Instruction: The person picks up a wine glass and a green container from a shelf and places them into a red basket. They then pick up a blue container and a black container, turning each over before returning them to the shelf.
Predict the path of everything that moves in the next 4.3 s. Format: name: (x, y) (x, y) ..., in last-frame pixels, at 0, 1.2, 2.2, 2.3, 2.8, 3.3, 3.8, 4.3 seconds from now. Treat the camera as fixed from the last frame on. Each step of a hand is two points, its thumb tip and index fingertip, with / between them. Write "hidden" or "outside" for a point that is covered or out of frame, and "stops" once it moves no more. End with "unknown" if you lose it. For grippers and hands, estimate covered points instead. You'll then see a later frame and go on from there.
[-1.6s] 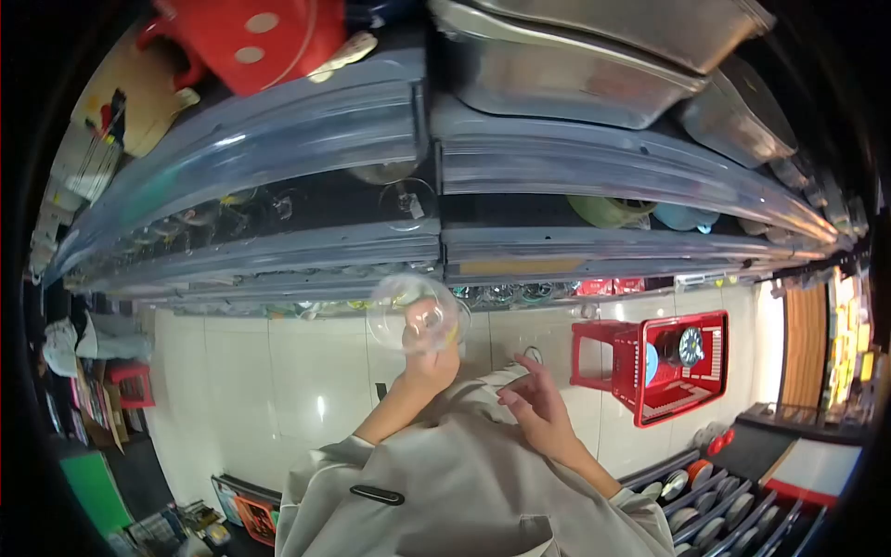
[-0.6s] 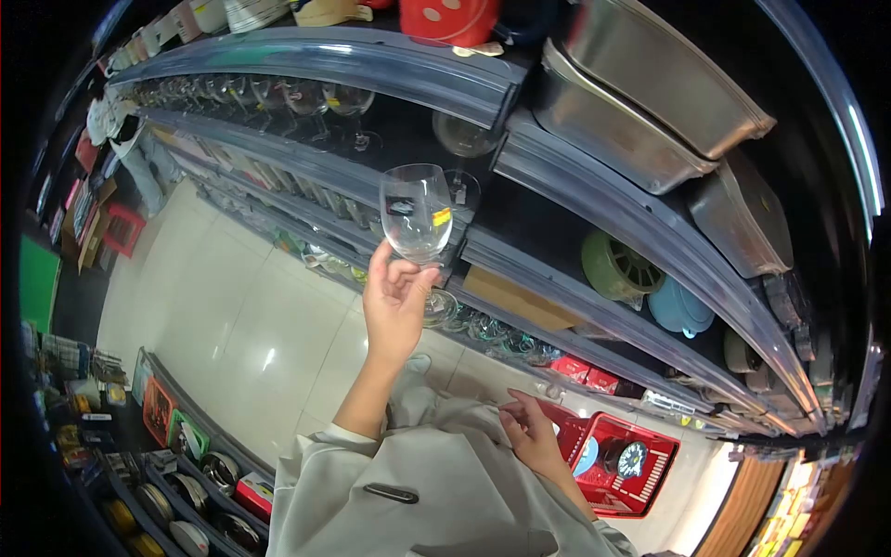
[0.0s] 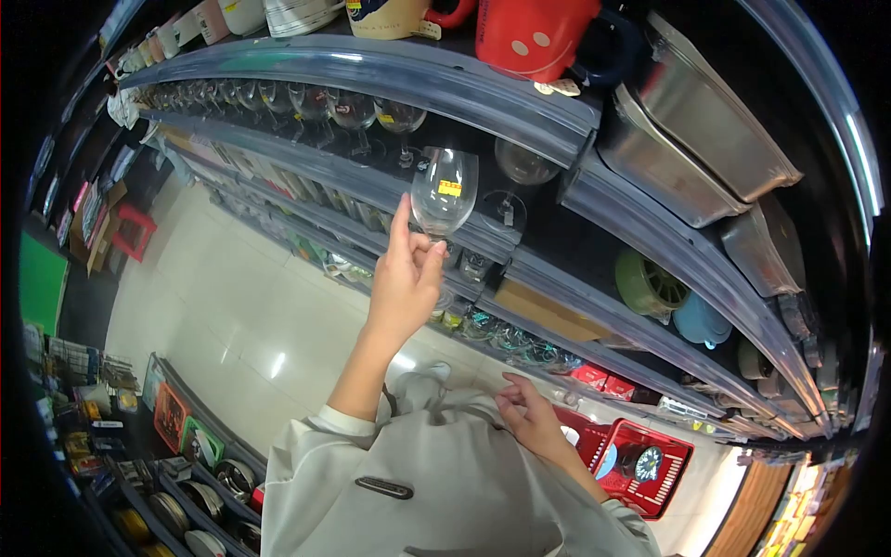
clear wine glass: (443, 199) (456, 159) (465, 178) (467, 182) (463, 184) (453, 171) (452, 157) (454, 152)
left hand: (438, 250)/(409, 200) (465, 161)/(458, 139) (469, 165)/(475, 154) (468, 167)/(476, 154) (457, 169)/(458, 152) (461, 177)/(451, 158) (459, 179)/(454, 173) (442, 217)/(432, 225)
right hand: (500, 404)/(506, 377) (487, 378)/(500, 362) (511, 349)/(526, 333) (512, 347)/(526, 332) (507, 341)/(520, 326) (493, 362)/(506, 347) (467, 384)/(481, 367) (469, 386)/(485, 368)

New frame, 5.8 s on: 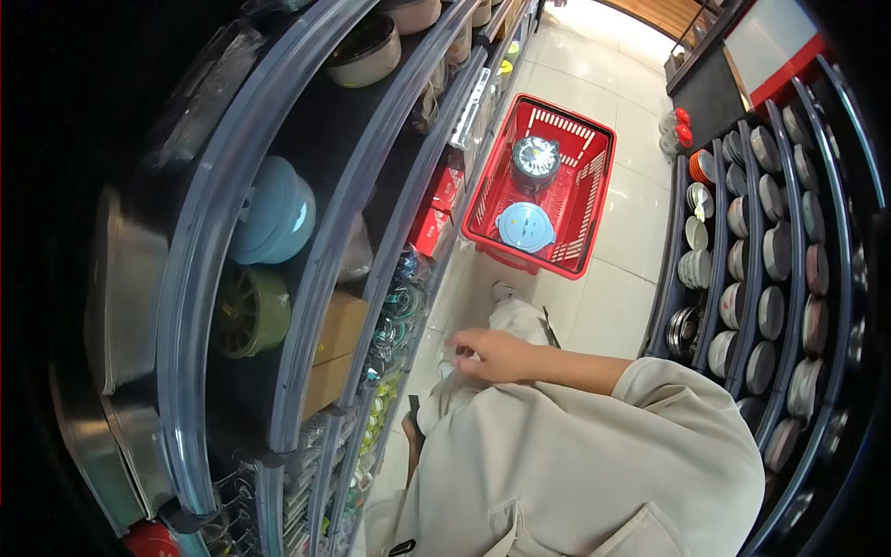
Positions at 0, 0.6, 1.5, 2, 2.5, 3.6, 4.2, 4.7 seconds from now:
dark green plastic-wrapped container: (536, 159) (536, 159) (536, 154) (551, 160) (455, 237) (299, 473) (270, 442) (252, 436)
left hand: (409, 394)/(411, 400) (477, 411)/(480, 417) (500, 428)/(503, 435) (437, 382)/(446, 388) (441, 343)/(417, 336) (315, 496)/(296, 490) (283, 467)/(253, 457) (290, 473)/(258, 463)
right hand: (457, 364)/(452, 344) (530, 209)/(530, 206) (537, 178)/(537, 187) (558, 203)/(551, 206) (484, 289)/(469, 289) (374, 461)/(305, 422) (328, 449)/(285, 408) (273, 445)/(239, 394)

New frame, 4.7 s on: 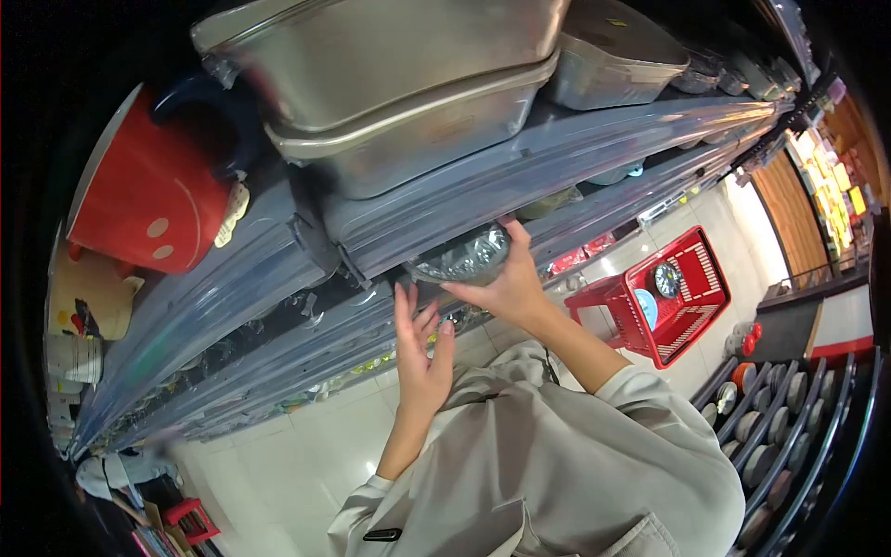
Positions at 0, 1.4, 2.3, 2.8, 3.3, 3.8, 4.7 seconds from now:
dark green plastic-wrapped container: (462, 256) (455, 234) stops
light blue lidded container: (646, 308) (646, 308) (627, 313) (638, 317) (651, 306) (651, 304) (586, 331)
left hand: (448, 326)/(401, 288) (561, 349)/(553, 345) (561, 409)/(552, 404) (565, 368)/(559, 364) (595, 310)/(588, 314) (628, 298)/(623, 292) (556, 341)/(530, 289)
right hand: (452, 285)/(502, 214) (631, 317)/(634, 300) (645, 314)/(643, 323) (655, 318)/(645, 334) (673, 320)/(660, 329) (682, 322)/(666, 324) (635, 312)/(624, 305)

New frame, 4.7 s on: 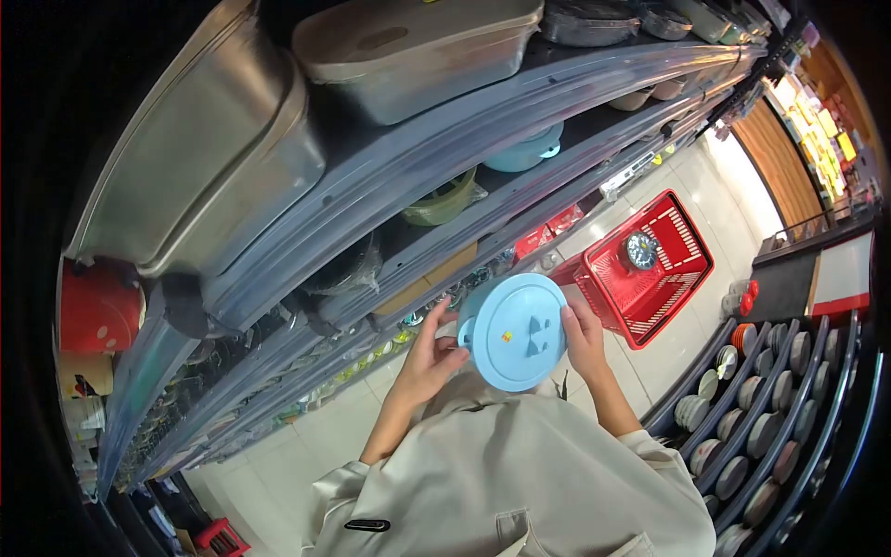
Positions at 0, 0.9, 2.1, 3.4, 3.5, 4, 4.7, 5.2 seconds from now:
light blue lidded container: (515, 331) (507, 346) (621, 189) (583, 120) (587, 119) (586, 111) stops
left hand: (467, 352)/(440, 298) (492, 385)/(455, 337) (649, 249)/(590, 226) (481, 413)/(476, 412) (474, 411)/(470, 409) (432, 439)/(426, 437) (418, 435)/(409, 431) (480, 418)/(466, 416)
right hand: (566, 308)/(557, 299) (534, 322)/(529, 274) (625, 250)/(663, 200) (582, 131)/(614, 89) (589, 134)/(627, 103) (582, 279)/(606, 269) (627, 298)/(628, 297) (628, 275)/(629, 277)

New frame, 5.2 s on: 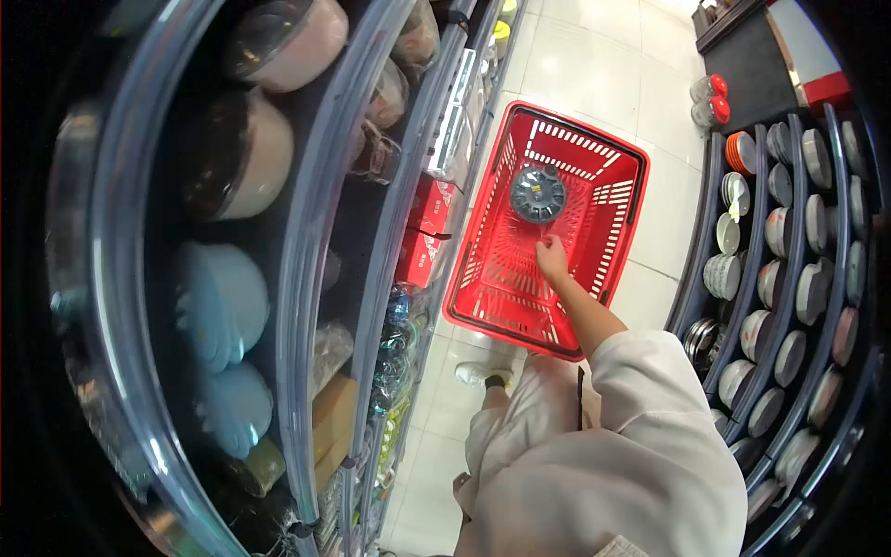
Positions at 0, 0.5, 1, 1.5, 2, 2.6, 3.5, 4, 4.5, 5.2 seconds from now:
dark green plastic-wrapped container: (537, 195) (535, 193) (532, 229) (429, 427) (336, 523) (291, 544) (276, 540) (269, 535) stops
light blue lidded container: (232, 408) (232, 408) (232, 408) (232, 408) (232, 408) (232, 408) (232, 408) (232, 408) (232, 408) (247, 433)
left hand: (464, 483)/(457, 481) (479, 482)/(471, 483) (470, 382)/(467, 373) (409, 459)/(366, 416) (356, 556)/(315, 532) outside/(294, 551) outside/(322, 553) (378, 526)/(360, 507) (390, 510)/(369, 500) (368, 525)/(352, 509)
right hand: (537, 242)/(542, 237) (535, 227)/(538, 232) (553, 263)/(545, 272) (489, 458)/(469, 446) (391, 522)/(364, 521) (325, 553)/(291, 553) (288, 554)/(249, 539) (283, 467)/(284, 457) (246, 426)/(254, 427) (261, 447)/(268, 449)

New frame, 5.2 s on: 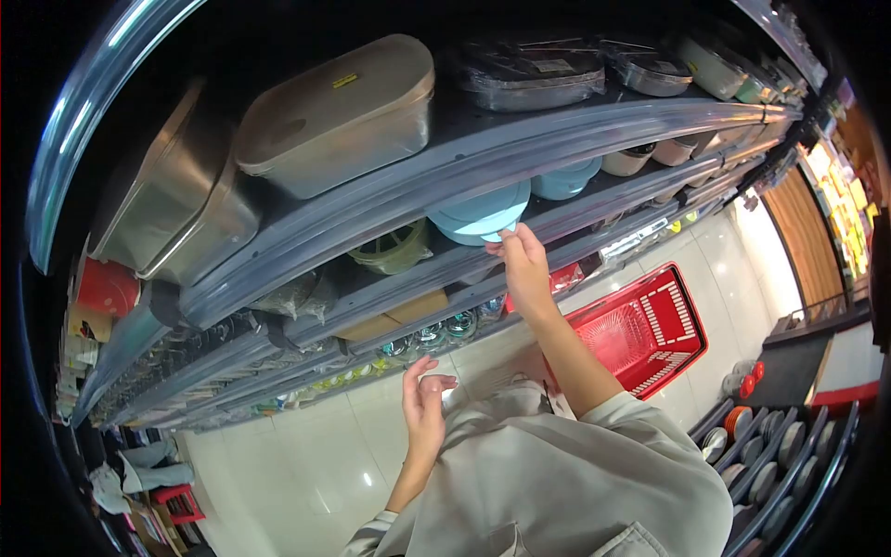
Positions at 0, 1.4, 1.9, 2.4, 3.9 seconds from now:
light blue lidded container: (480, 214) (419, 382) (516, 375) (624, 362) (590, 355)
left hand: (434, 381)/(426, 358) (385, 402)/(390, 360) (482, 396)/(479, 354) (566, 370)/(560, 352) (497, 393)/(489, 383)
right hand: (504, 230)/(496, 238) (453, 420)/(463, 412) (547, 396)/(549, 382) (642, 385)/(639, 376) (601, 365)/(590, 365)

